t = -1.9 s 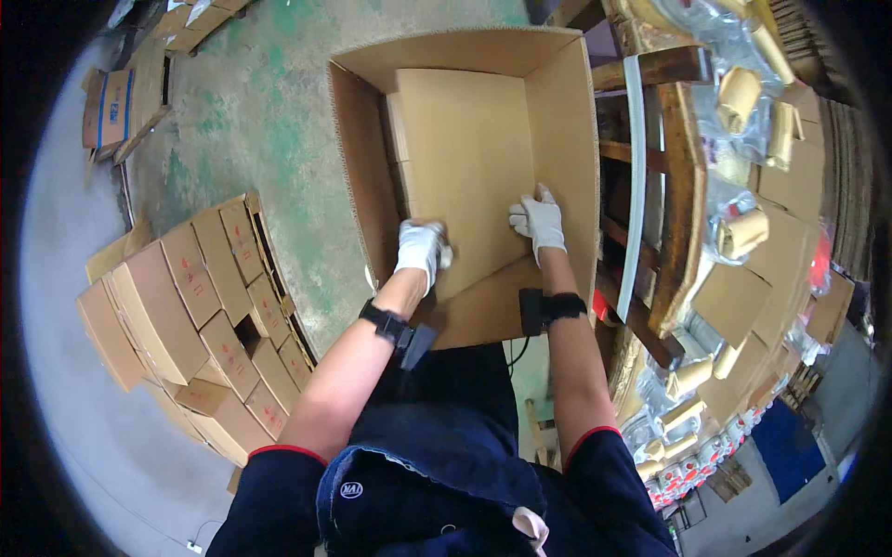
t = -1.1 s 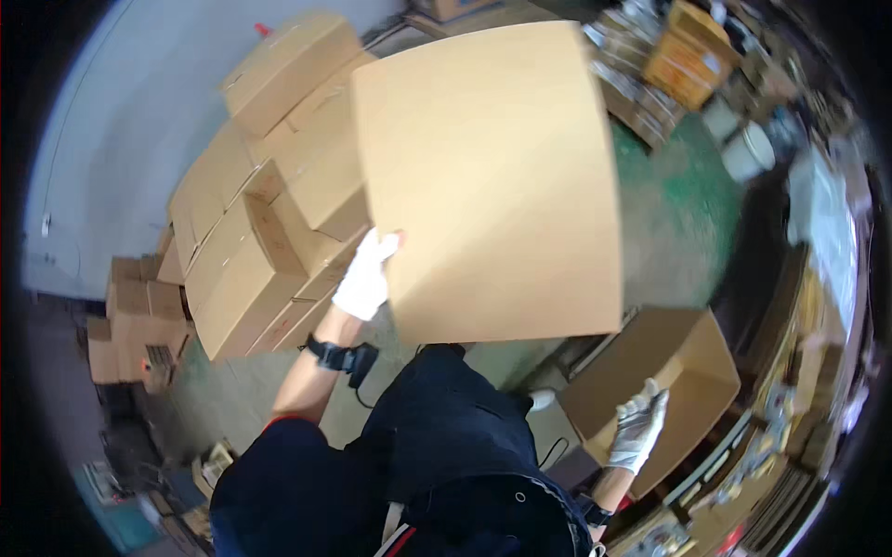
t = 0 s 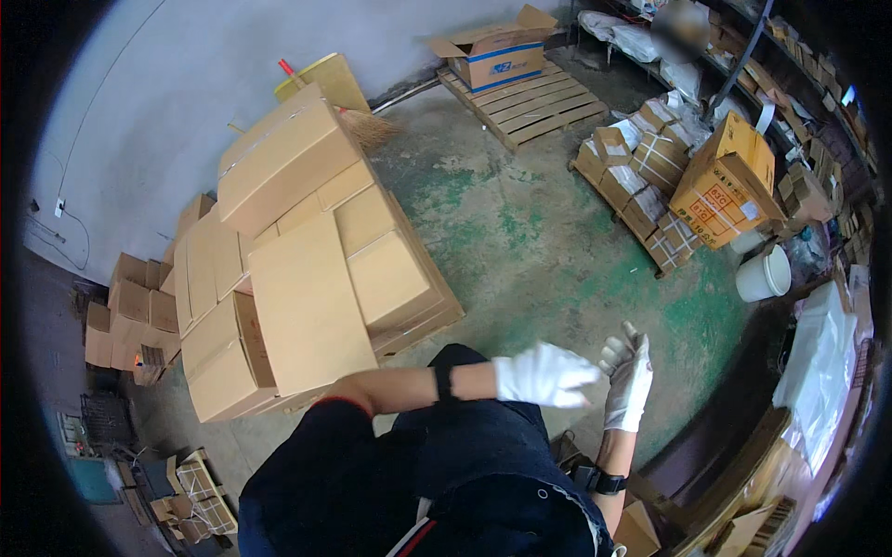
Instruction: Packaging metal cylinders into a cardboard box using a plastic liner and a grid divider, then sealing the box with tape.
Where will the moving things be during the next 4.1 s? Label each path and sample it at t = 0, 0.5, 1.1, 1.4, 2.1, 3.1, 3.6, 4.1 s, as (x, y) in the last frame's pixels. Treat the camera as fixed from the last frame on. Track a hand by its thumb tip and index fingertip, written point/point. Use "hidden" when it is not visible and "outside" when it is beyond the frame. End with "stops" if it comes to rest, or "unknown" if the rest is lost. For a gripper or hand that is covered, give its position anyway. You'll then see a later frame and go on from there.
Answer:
clear plastic liner bag: hidden (815, 387) (815, 387) (815, 387) (813, 394) (816, 395) (816, 384) (808, 417)
left hand: (584, 402)/(589, 380) (703, 379)/(711, 387) (781, 386)/(780, 389) (797, 406)/(799, 404) (787, 418)/(785, 415) (828, 363)/(828, 363) (820, 257)/(829, 255) (809, 312)/(809, 313)
right hand: (641, 338)/(622, 329) (748, 346)/(733, 330) (760, 434)/(759, 424) (790, 431)/(788, 425) (800, 437)/(797, 436) (801, 439)/(798, 439) (801, 474)/(805, 488) (787, 489)/(788, 479)

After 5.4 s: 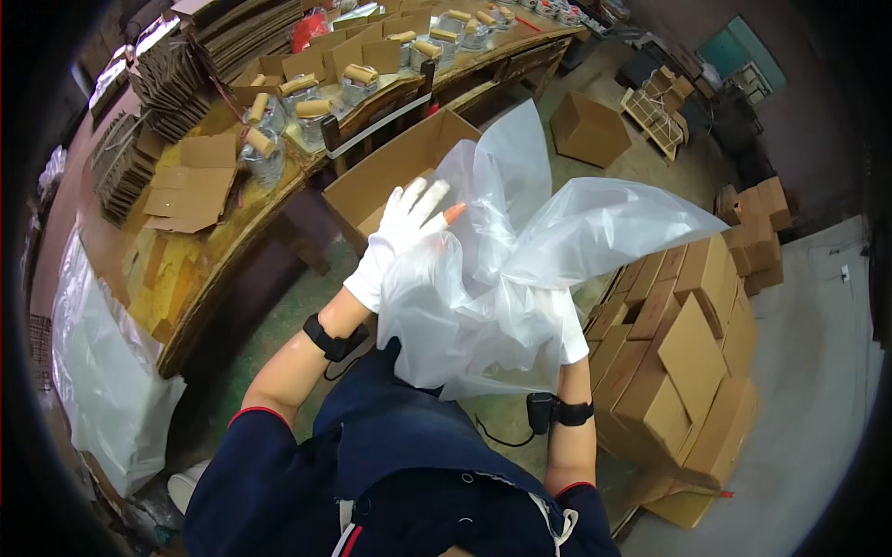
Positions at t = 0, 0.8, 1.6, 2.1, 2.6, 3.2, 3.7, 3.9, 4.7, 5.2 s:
clear plastic liner bag: (509, 258) (413, 178) (453, 152) (424, 203) (423, 151) (400, 180) (386, 189) (387, 201) (389, 222) (387, 180)
left hand: (441, 243)/(458, 212) (345, 221)/(343, 220) (405, 242)/(397, 253) (407, 234)/(414, 246) (334, 298)/(324, 295) (477, 229)/(463, 227) (414, 285)/(384, 281) (413, 297)/(364, 281) (445, 328)/(436, 323) (397, 263)/(376, 263)
right hand: (517, 290)/(512, 274) (389, 205)/(383, 206) (493, 117)/(488, 122) (468, 196)/(465, 198) (519, 57)/(510, 43) (375, 155)/(373, 153) (417, 169)/(403, 168) (387, 205)/(375, 199) (319, 229)/(329, 231) (404, 214)/(409, 203)

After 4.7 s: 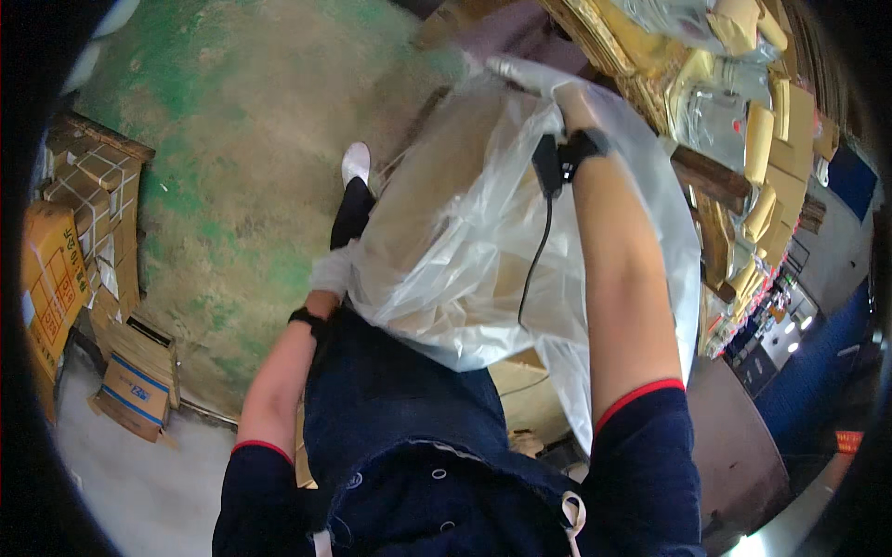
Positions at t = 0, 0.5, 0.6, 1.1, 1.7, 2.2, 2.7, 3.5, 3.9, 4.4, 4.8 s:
clear plastic liner bag: (509, 230) (576, 256) (578, 271) (522, 297) (520, 273) (558, 280) (479, 243) (491, 273) (489, 253) (559, 280) (519, 250)
left hand: (353, 259)/(357, 240) (434, 237)/(431, 194) (428, 213)/(428, 186) (376, 182)/(388, 159) (350, 183)/(344, 154) (564, 44)/(544, 25) outside (422, 214)/(419, 211) (342, 161)/(344, 162) (455, 260)/(447, 244) (422, 256)/(427, 234)
right hand: (494, 63)/(490, 74) (525, 297)/(544, 282) (526, 355)/(538, 344) (521, 382)/(520, 377) (581, 257)/(592, 244) (554, 297)/(562, 282) (537, 267)/(541, 253) (503, 365)/(505, 357) (531, 339)/(534, 339) (524, 307)/(521, 273) (485, 213)/(493, 188)

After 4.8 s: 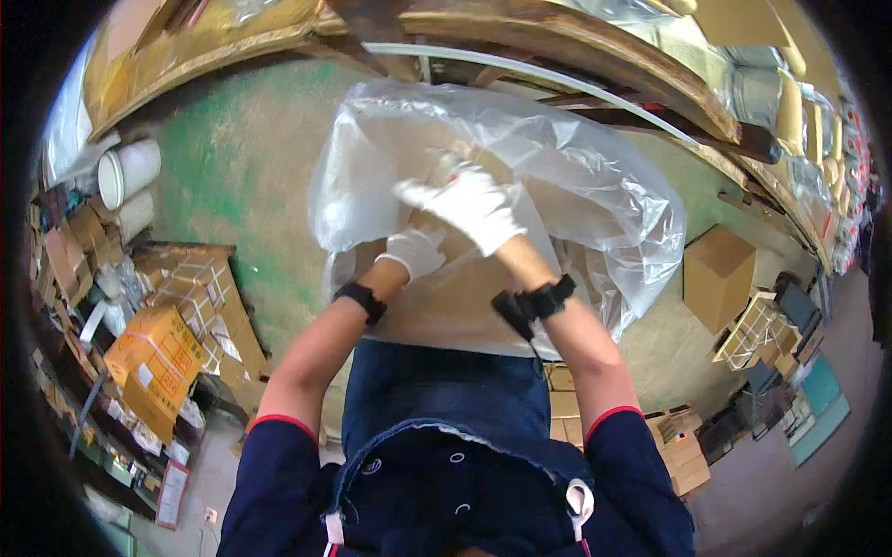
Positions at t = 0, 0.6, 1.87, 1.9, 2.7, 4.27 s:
left hand: (438, 254)/(442, 232) (348, 269)/(335, 274) (450, 244)/(456, 213) (448, 238)/(454, 208) (390, 213)/(406, 178) unknown
right hand: (409, 198)/(436, 167) (367, 141)/(388, 144) (534, 227)/(564, 195) (547, 228)/(573, 200) (525, 284)/(536, 277) (400, 321)/(428, 301)

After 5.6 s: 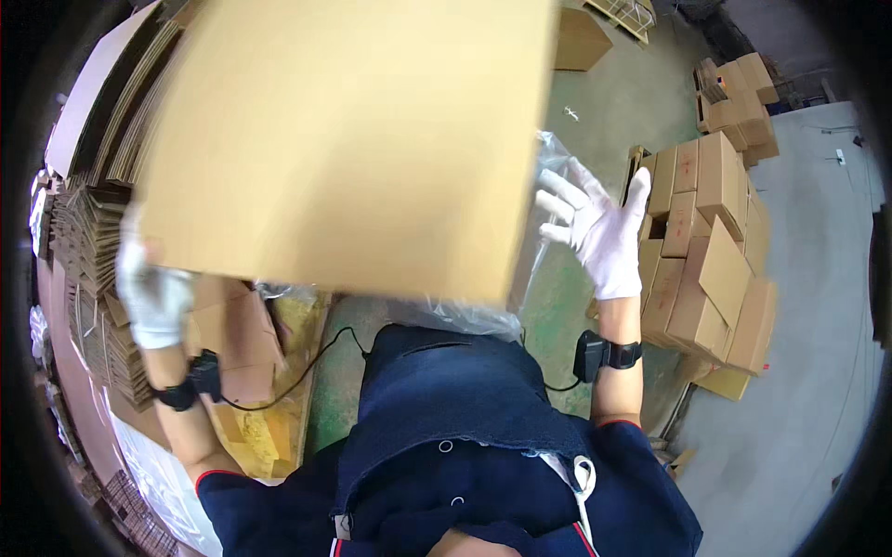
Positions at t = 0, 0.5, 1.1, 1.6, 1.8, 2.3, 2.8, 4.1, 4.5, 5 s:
flat cardboard sheet: (355, 139) (507, 229) (472, 211) (448, 220) (452, 217) (441, 220) (451, 220) stops
cardboard grid divider: (290, 83) (290, 83) (290, 83) hidden hidden hidden hidden (289, 32) (438, 146) (464, 220)
left hand: (138, 252)/(149, 208) (424, 293)/(410, 267) (458, 271)/(437, 239) (436, 284)/(419, 246) (441, 283)/(425, 245) (433, 295)/(425, 258) (463, 301)/(460, 287) (246, 86)/(246, 72) (339, 271)/(333, 239) (434, 245)/(427, 234)
right hand: (640, 173)/(567, 160) (550, 207)/(545, 207) (507, 194)/(522, 191) (475, 220)/(506, 187) (475, 225)/(503, 195) (462, 206)/(484, 176) (463, 244)/(482, 208) (491, 236)/(490, 230) (530, 220)/(527, 216) (567, 247)/(561, 240)

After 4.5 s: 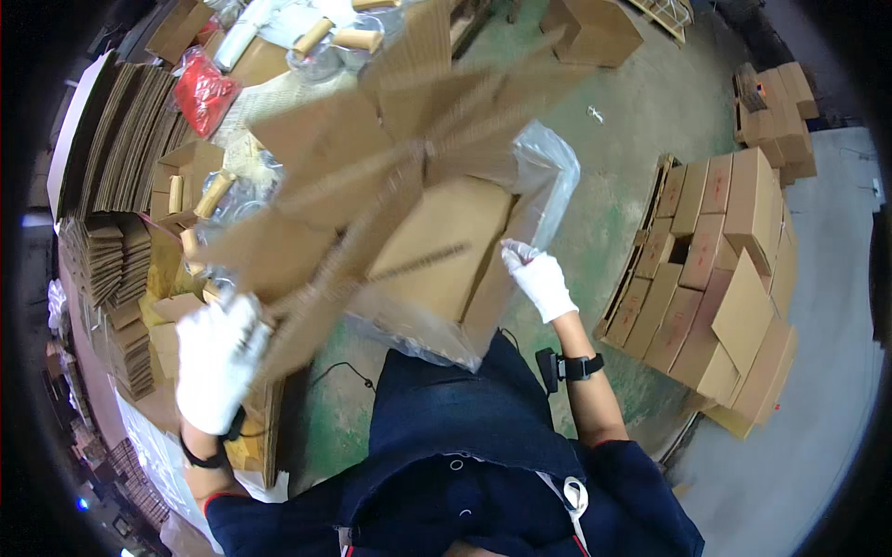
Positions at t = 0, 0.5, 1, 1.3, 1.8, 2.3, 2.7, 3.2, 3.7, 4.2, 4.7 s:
cardboard grid divider: (376, 181) (454, 243) (440, 233) (441, 234) (441, 228) (421, 247) (445, 235) (444, 223) stops
wrapped metal cylinder with handle: (355, 47) (355, 47) (355, 47) (355, 47) (355, 47) (355, 47) (355, 47) (355, 47) (364, 40) (354, 62) (422, 88)
wrapped metal cylinder with handle: (379, 10) (379, 10) (379, 10) (379, 10) (379, 10) (379, 10) (379, 10) (379, 10) (379, 10) (370, 34) (371, 36)
left hand: (257, 327)/(247, 298) (404, 272)/(399, 259) (412, 260)/(392, 252) (444, 259)/(439, 257) (441, 276)/(405, 253) (432, 298)/(413, 285) (427, 287)/(424, 279) (448, 178)/(439, 172) (372, 52)/(331, 40) (370, 53)/(338, 55) (438, 74)/(388, 109)
right hand: (507, 255)/(508, 247) (556, 283)/(552, 274) (551, 273)/(546, 265) (486, 214)/(490, 211) (458, 195)/(438, 179) (457, 220)/(452, 223) (533, 212)/(529, 212) (519, 116)/(513, 119) (497, 22)/(485, 26) (356, 22)/(341, 22) (381, 19)/(348, 30)

